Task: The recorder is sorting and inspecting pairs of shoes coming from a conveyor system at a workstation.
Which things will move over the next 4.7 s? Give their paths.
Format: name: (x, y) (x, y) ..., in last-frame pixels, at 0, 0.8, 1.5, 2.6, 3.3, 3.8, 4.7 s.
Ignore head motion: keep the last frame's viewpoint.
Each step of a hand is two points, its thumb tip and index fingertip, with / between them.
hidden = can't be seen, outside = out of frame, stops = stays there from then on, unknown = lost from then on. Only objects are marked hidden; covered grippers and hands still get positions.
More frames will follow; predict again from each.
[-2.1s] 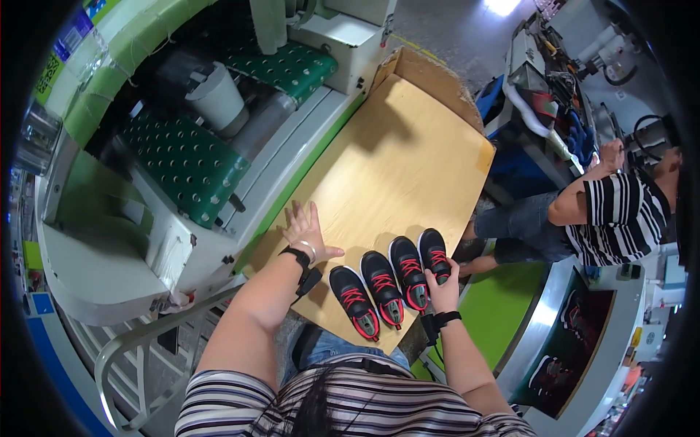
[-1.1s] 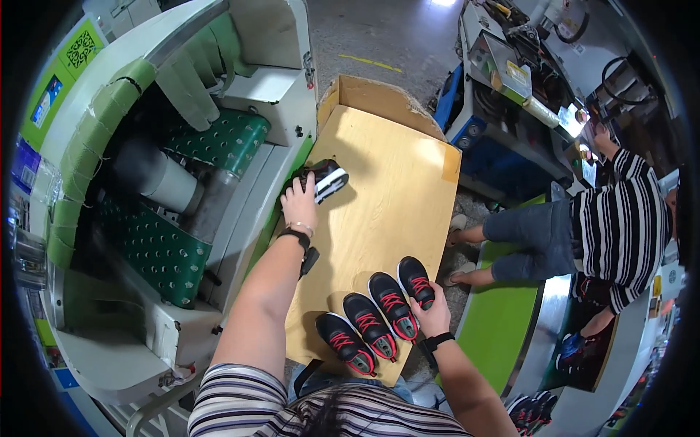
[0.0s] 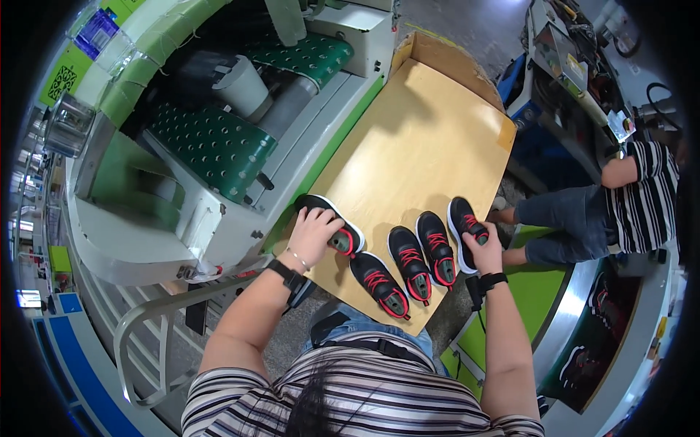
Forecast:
black sneaker with red laces: (380, 286) (379, 291) (381, 314) (365, 305) stops
black sneaker with red laces: (410, 264) (410, 264) (389, 283) stops
black sneaker with red laces: (436, 248) (429, 236) (398, 251) (397, 250) (284, 37) (232, 40) (232, 40)
black sneaker with red laces: (467, 232) (338, 202) (338, 202) (338, 202) (338, 202) (338, 202) (331, 203)
black sneaker with red laces: (329, 224) (294, 249) stops
black sneaker with red laces: hidden hidden (398, 124) (408, 153) (205, 154) (163, 126) (163, 126)
black sneaker with red laces: hidden hidden hidden hidden hidden (467, 65) (355, 158)
left hand: (328, 241)/(341, 225) (350, 295)/(354, 273) (360, 322)/(381, 300) (401, 155)/(413, 167) (228, 184)/(255, 167) (330, 220)/(335, 211) (357, 231)/(350, 208)
right hand: (466, 236)/(481, 224) (420, 240)/(439, 210) (399, 274)/(408, 238) (400, 279)/(409, 246) (318, 48)/(329, 18) (386, 246)/(388, 222) (380, 168)/(381, 139)

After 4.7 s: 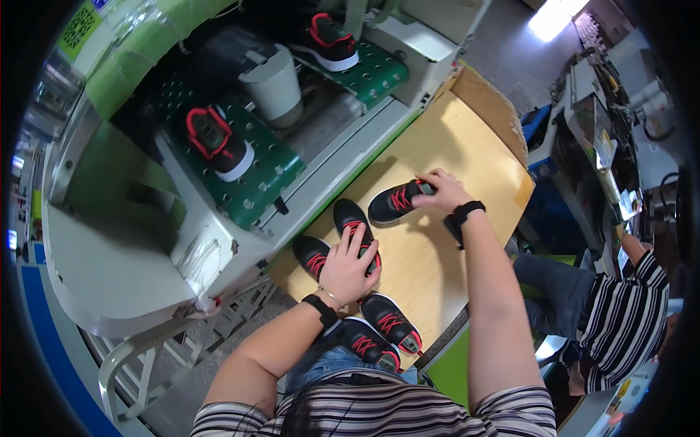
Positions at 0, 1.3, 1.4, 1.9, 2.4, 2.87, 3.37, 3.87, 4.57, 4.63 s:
black sneaker with red laces: (390, 322) (377, 315) (382, 317) (385, 317) (384, 317) (386, 318) (401, 332) stops
black sneaker with red laces: (355, 232) (334, 258) (338, 257) (341, 256) (341, 257) (340, 258) (351, 258) (343, 256) (335, 289) (335, 289)
black sneaker with red laces: (401, 200) (376, 250) stops
black sneaker with red laces: hidden hidden hidden hidden (516, 179) (516, 179) (434, 149) (440, 287) (423, 344) (423, 344)
left hand: (377, 269)/(376, 243) (364, 289)/(359, 267) (366, 289)/(362, 268) (365, 290)/(364, 269) (367, 290)/(365, 271) (368, 290)/(367, 271) (374, 294)/(373, 273) (375, 289)/(372, 269) (298, 373)/(296, 360) (288, 385)/(287, 375)
right hand: (414, 203)/(421, 171) (372, 314)/(388, 278) (375, 340)/(384, 311) (379, 330)/(385, 308) (382, 331)/(387, 309) (387, 323)/(394, 308) (411, 161)/(436, 174) (447, 310)/(462, 285) (427, 369)/(431, 360) (425, 368)/(429, 360)

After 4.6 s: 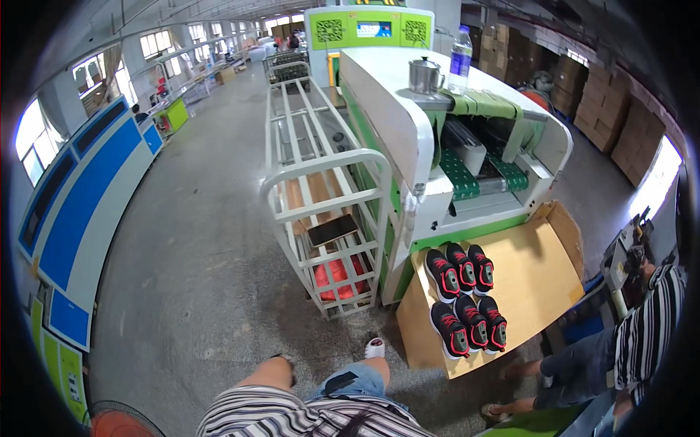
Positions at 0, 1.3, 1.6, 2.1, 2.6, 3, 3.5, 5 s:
left hand: (307, 373)/(310, 367) (230, 362)/(230, 362) (246, 357)/(248, 358) (238, 365)/(238, 368) (229, 367)/(230, 368) (227, 370)/(226, 372) (228, 361)/(228, 363) (230, 364)/(232, 366)

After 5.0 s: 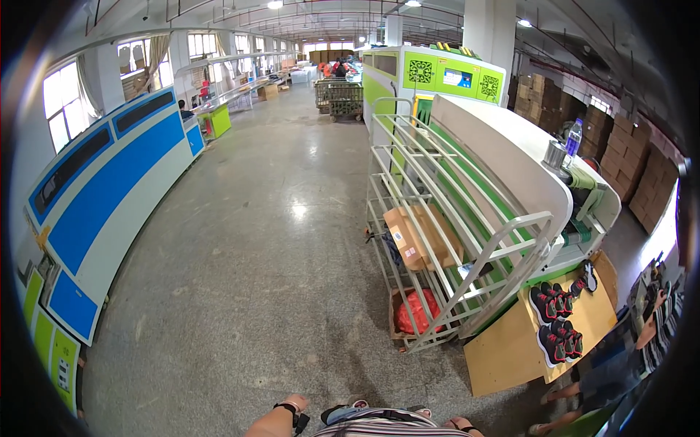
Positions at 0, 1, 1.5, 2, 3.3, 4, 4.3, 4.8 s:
black sneaker with red laces: (573, 343) (573, 343) (573, 343) (573, 343) (573, 343) (574, 335) (607, 232) (597, 211)
black sneaker with red laces: hidden hidden (622, 286) (622, 286) (605, 285) (577, 226) (573, 229) (579, 206)
left hand: (309, 402)/(305, 403) (339, 392)/(332, 390) (411, 372)/(404, 368) (482, 340)/(482, 336) (573, 293)/(578, 316) (550, 230)/(560, 234) (541, 242)/(552, 248) (557, 297)/(556, 285)
right hand: (446, 422)/(446, 426) outside outside outside (586, 322)/(594, 309) (570, 350)/(576, 342) (601, 248)/(607, 241) (565, 296)/(564, 288)

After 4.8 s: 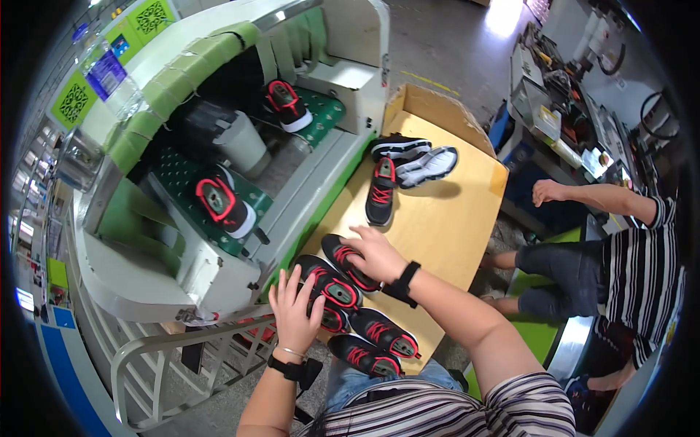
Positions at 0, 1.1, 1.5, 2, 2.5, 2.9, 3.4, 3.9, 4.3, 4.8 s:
black sneaker with red laces: (350, 261) (349, 264) (354, 260) (303, 120) (281, 108) stops
black sneaker with red laces: (381, 191) (381, 191) (381, 191) (381, 191) (377, 201) (407, 284) (401, 310) stops
black sneaker with red laces: (400, 147) (400, 147) (400, 147) (400, 147) (400, 147) (400, 147) (400, 147) (400, 147) (394, 173) (393, 262)
black sneaker with red laces: (427, 166) (389, 302) (273, 242) (238, 220) (203, 182) stops
left hand: (322, 300)/(310, 277) (328, 292)/(381, 300) (250, 256)/(295, 231) (231, 245)/(258, 222) (247, 266)/(273, 246) (306, 288)/(317, 275) (329, 286)/(312, 270) (346, 294)/(332, 274) (344, 299)/(332, 278) (326, 296)/(369, 299)
right hand: (352, 258)/(345, 240) (402, 279)/(396, 255) (364, 285)/(364, 248) (324, 125)/(322, 101) (372, 199)/(384, 172) (431, 294)/(426, 278) (415, 330)/(412, 306) (421, 143)/(441, 142) (418, 190)/(420, 169) (413, 297)/(418, 253)

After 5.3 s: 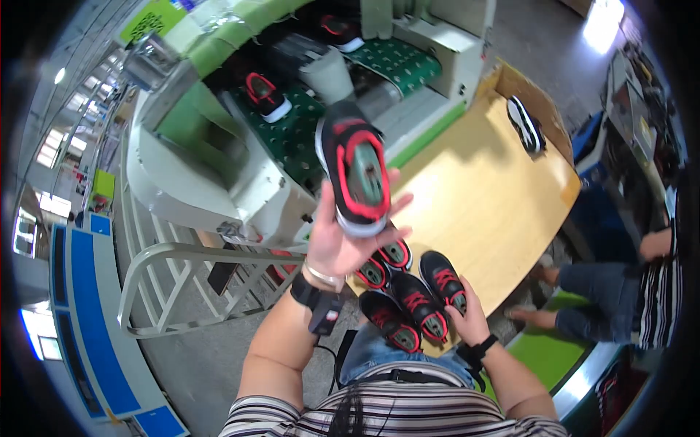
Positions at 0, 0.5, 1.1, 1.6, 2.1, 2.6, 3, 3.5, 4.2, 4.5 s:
black sneaker with red laces: (444, 283) (393, 49) (376, 38) stops
black sneaker with red laces: (354, 168) (286, 125) (286, 99) stops
black sneaker with red laces: (525, 125) (525, 125) (525, 125) (525, 125) (529, 124) (486, 203) (480, 198) (304, 132) (279, 125) (279, 125)
black sneaker with red laces: hidden hidden (483, 155) (439, 186) (420, 215) (420, 215) (420, 215) (420, 215) (354, 54) (357, 56)
black sneaker with red laces: hidden hidden hidden hidden hidden hidden hidden (525, 134) (525, 134) (474, 132)
left hand: (321, 179)/(380, 165) (276, 156)/(320, 139) (395, 249)/(385, 227) (390, 250)/(382, 227) (399, 253)/(391, 229) (393, 254)/(385, 230) (399, 237)/(376, 208) (291, 148)/(329, 142) (387, 240)/(379, 225) (387, 240)/(380, 226)
right hand: (448, 309)/(462, 278) (407, 72)/(427, 39) (431, 195)/(441, 159) (421, 169)/(431, 182) (527, 149)/(546, 136) (477, 259)/(500, 233) (477, 215)/(484, 204) (421, 236)/(438, 204) (372, 69)/(380, 39) (471, 137)/(478, 131)

